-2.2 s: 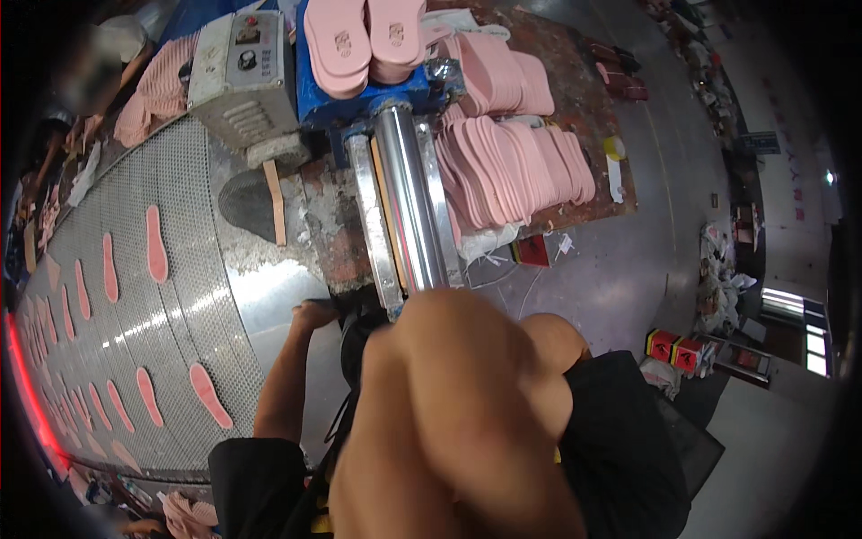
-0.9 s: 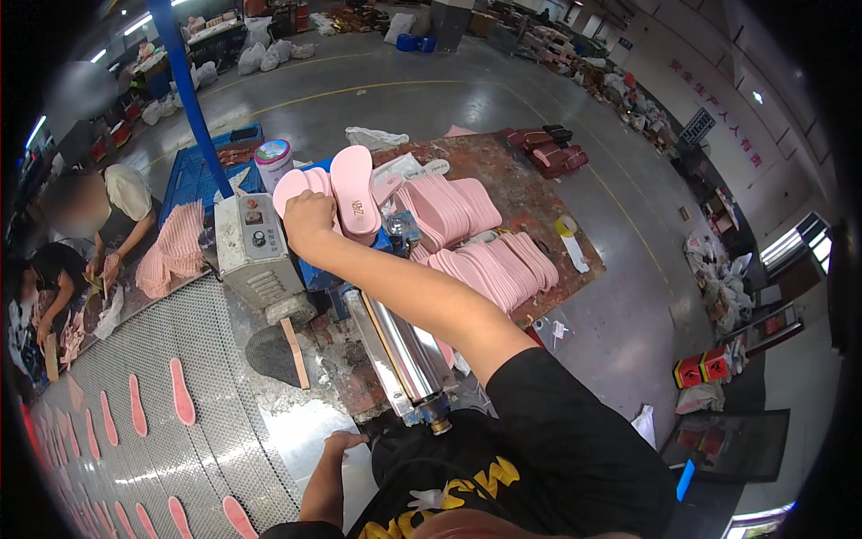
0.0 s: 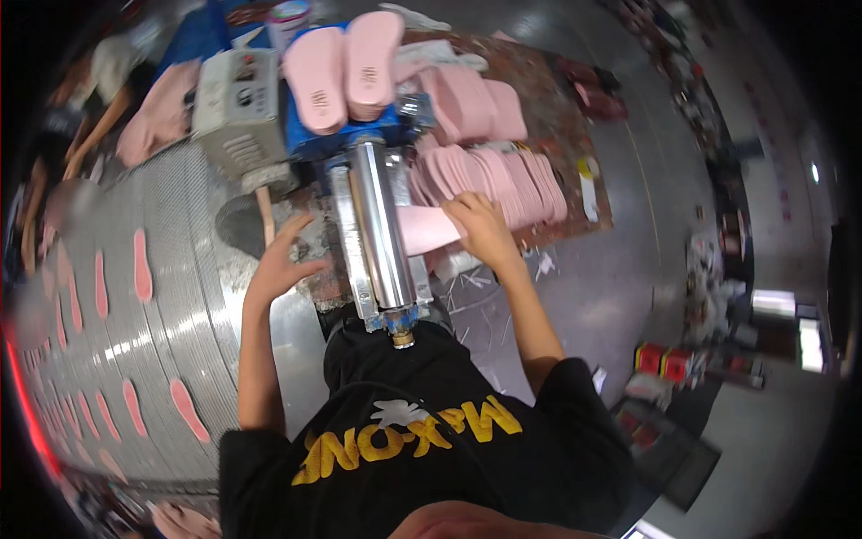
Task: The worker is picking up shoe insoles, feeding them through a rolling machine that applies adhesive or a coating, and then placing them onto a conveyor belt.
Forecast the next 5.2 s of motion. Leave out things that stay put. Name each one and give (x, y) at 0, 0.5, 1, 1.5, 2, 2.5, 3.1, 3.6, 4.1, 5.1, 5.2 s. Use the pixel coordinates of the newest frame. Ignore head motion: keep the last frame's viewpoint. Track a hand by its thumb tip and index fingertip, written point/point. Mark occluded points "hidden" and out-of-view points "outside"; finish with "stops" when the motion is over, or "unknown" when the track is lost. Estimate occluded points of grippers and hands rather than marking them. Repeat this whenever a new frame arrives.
pink insole: (428, 229) (272, 279) (214, 371) (189, 284) (167, 257) stops
pink insole: hidden hidden hidden hidden (472, 192) (463, 196) (460, 220) (334, 248) (251, 346) (205, 401) (205, 401)
pink insole: hidden hidden hidden hidden hidden hidden hidden hidden hidden (503, 166) (524, 172)
left hand: (322, 267)/(312, 224) (300, 283)/(295, 243) (213, 391)/(226, 381) (183, 309)/(194, 301) (256, 293)/(262, 296) (299, 322)/(299, 323) (308, 273)/(305, 249) (326, 268)/(322, 219) (271, 341)/(265, 318) (275, 286)/(275, 281) (281, 269)/(280, 261)
right hand: (466, 230)/(453, 207) (458, 300)/(455, 291) (467, 325)/(460, 320) (467, 340)/(461, 335) (488, 214)/(507, 206) (476, 220)/(493, 220) (505, 229)/(505, 210) (479, 224)/(499, 203) (492, 220)/(495, 223) (539, 196)/(530, 196) (560, 201)/(549, 200)

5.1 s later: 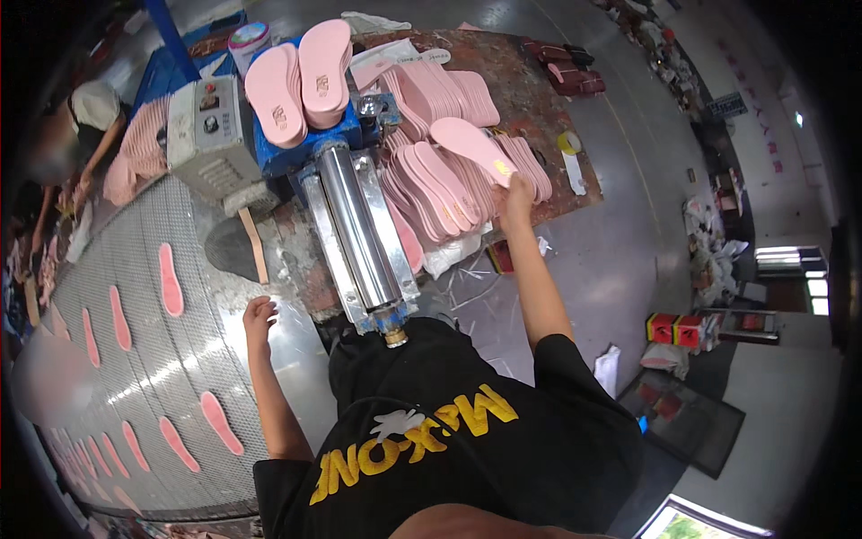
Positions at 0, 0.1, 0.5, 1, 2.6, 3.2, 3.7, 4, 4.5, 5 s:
pink insole: (474, 151) (498, 152) (424, 208) (298, 255) (257, 405) hidden hidden hidden hidden (221, 426)
pink insole: (325, 66) (325, 66) (325, 66) (325, 66) (325, 66) (321, 57) (319, 62) (402, 114) (361, 244) (265, 290)
left hand: (269, 305)/(268, 300) (271, 287)/(270, 279) (323, 262)/(318, 215) (295, 281)/(278, 246) (247, 399)/(242, 400) (255, 398)/(257, 406) (245, 333)/(238, 330) (271, 310)/(263, 296) (329, 287)/(320, 233) (272, 325)/(260, 296)
right hand: (515, 175)/(507, 176) (537, 176)/(525, 177) (457, 182)/(449, 195) (415, 272)/(429, 283) (312, 107)/(334, 74) (301, 105)/(335, 69) (324, 96)/(357, 68) (448, 147)/(447, 121) (425, 224)/(411, 198) (463, 311)/(457, 304)

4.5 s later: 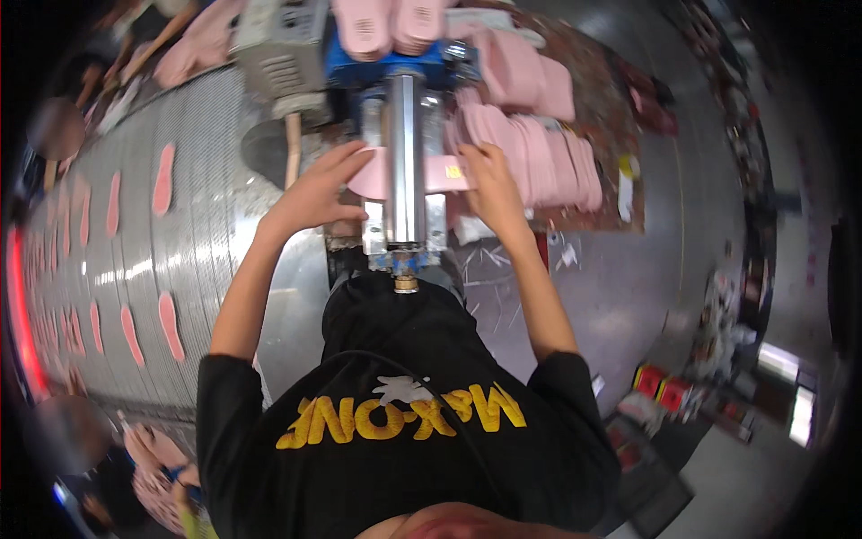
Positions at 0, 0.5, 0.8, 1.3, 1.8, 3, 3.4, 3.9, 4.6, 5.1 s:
pink insole: (411, 174) (291, 192) (216, 272) (205, 208) (193, 168) stops
left hand: (360, 208)/(370, 151) (286, 232)/(284, 200) (207, 288)/(225, 283) (199, 231)/(211, 229) (223, 202)/(227, 207) (323, 241)/(321, 254) (323, 230)/(325, 242) (328, 232)/(323, 241) (335, 250)/(327, 248) (335, 249)/(331, 247)
right hand: (478, 183)/(473, 152) (478, 286)/(475, 278) (495, 300)/(491, 291) (480, 304)/(475, 298) (475, 305)/(474, 304) (510, 154)/(509, 131) (503, 162)/(498, 134) (492, 157)/(511, 125) (505, 148)/(521, 144) (493, 153)/(520, 147)

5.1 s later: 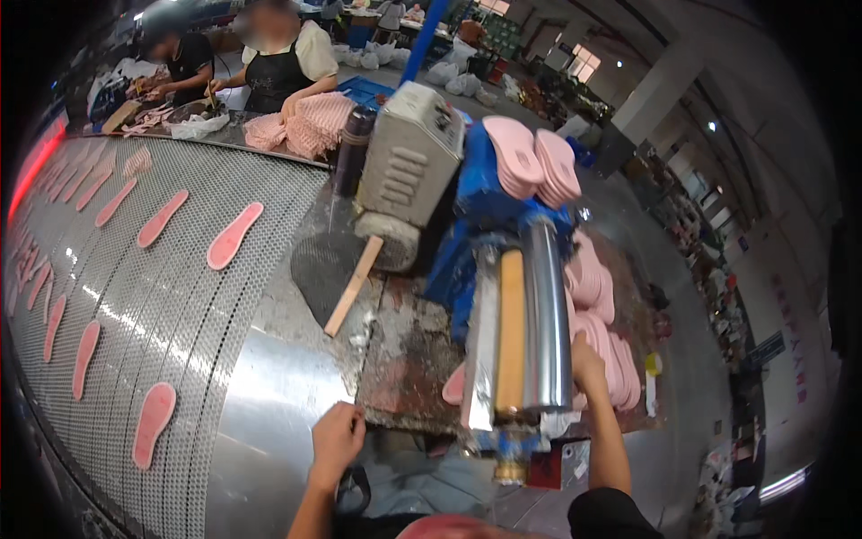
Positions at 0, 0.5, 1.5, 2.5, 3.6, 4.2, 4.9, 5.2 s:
left hand: (360, 421)/(357, 417) (350, 405)/(347, 401) (348, 415)/(347, 409) (344, 408)/(339, 391) (348, 407)/(342, 394) (350, 408)/(346, 397) (346, 406)/(343, 397) (355, 394)/(353, 389)

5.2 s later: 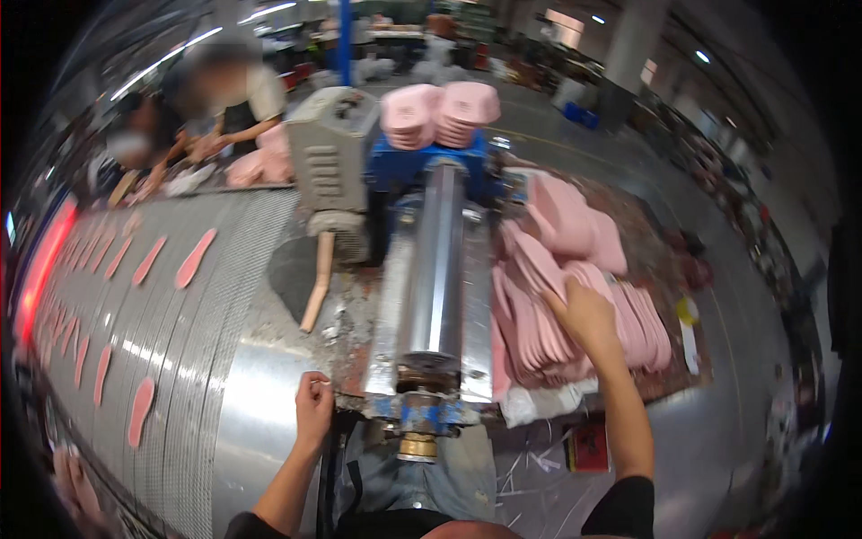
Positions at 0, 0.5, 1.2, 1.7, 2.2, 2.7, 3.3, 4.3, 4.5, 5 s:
pink insole: (541, 269) (505, 288) (340, 305) (367, 303) (371, 312) (328, 320) (186, 440) (169, 415) stops
pink insole: (467, 102) (467, 102) (467, 102) (467, 102) (467, 102) (467, 102) (458, 99) (538, 286) (464, 284) (334, 289)
left hand: (328, 388)/(325, 383) (359, 294)/(362, 255) (314, 341)/(318, 288) (377, 355)/(357, 319) (373, 289)/(380, 297) (308, 297)/(334, 299) (174, 441)/(182, 431) (238, 345)/(238, 324) (358, 331)/(366, 245) (298, 347)/(310, 273)
right hand: (545, 293)/(571, 293) (533, 314)/(540, 267) (424, 104)/(444, 75) (438, 90)/(444, 90) (447, 93)/(450, 90) (447, 94)/(449, 92) (441, 94)/(458, 98) (594, 298)/(588, 265) (539, 307)/(525, 267) (506, 418)/(499, 402)

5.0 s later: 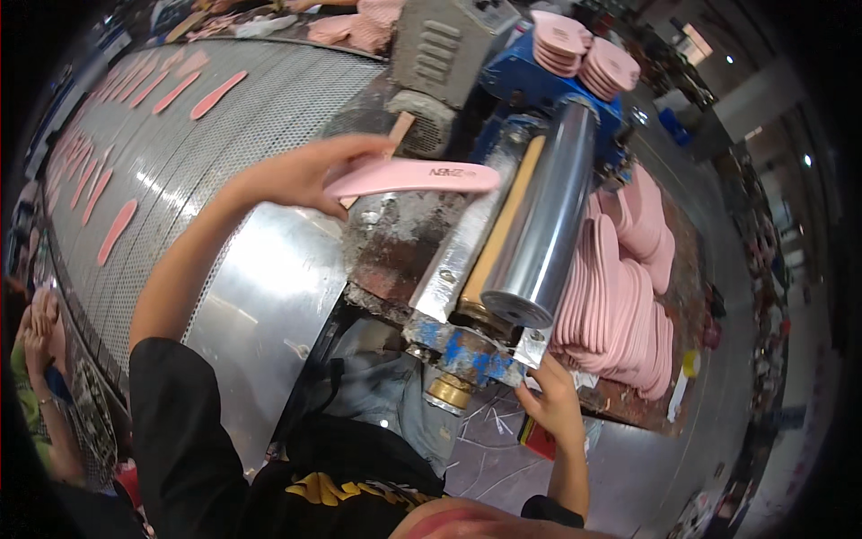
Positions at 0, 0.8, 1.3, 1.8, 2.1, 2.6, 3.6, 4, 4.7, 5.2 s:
pink insole: (411, 177) (224, 148) (238, 124) stops
pink insole: hidden hidden hidden (599, 271) (626, 285) (526, 235) (300, 230) (278, 238) (283, 237) (284, 233)
left hand: (342, 225)/(389, 149) (183, 160)/(212, 167) (249, 206)/(245, 237) (258, 215)/(255, 248) (284, 228)/(276, 246) (435, 250)/(493, 164) (283, 257)/(298, 237) (281, 255)/(294, 238) (282, 251)/(298, 239) (284, 250)/(301, 236)
right hand: (519, 381)/(520, 364) (488, 413)/(492, 403) (582, 351)/(587, 339) (593, 318)/(613, 316) (629, 346)/(644, 322) (585, 324)/(619, 283) (444, 391)/(445, 409) (447, 385)/(448, 407) (457, 387)/(452, 405) (441, 382)/(443, 407)

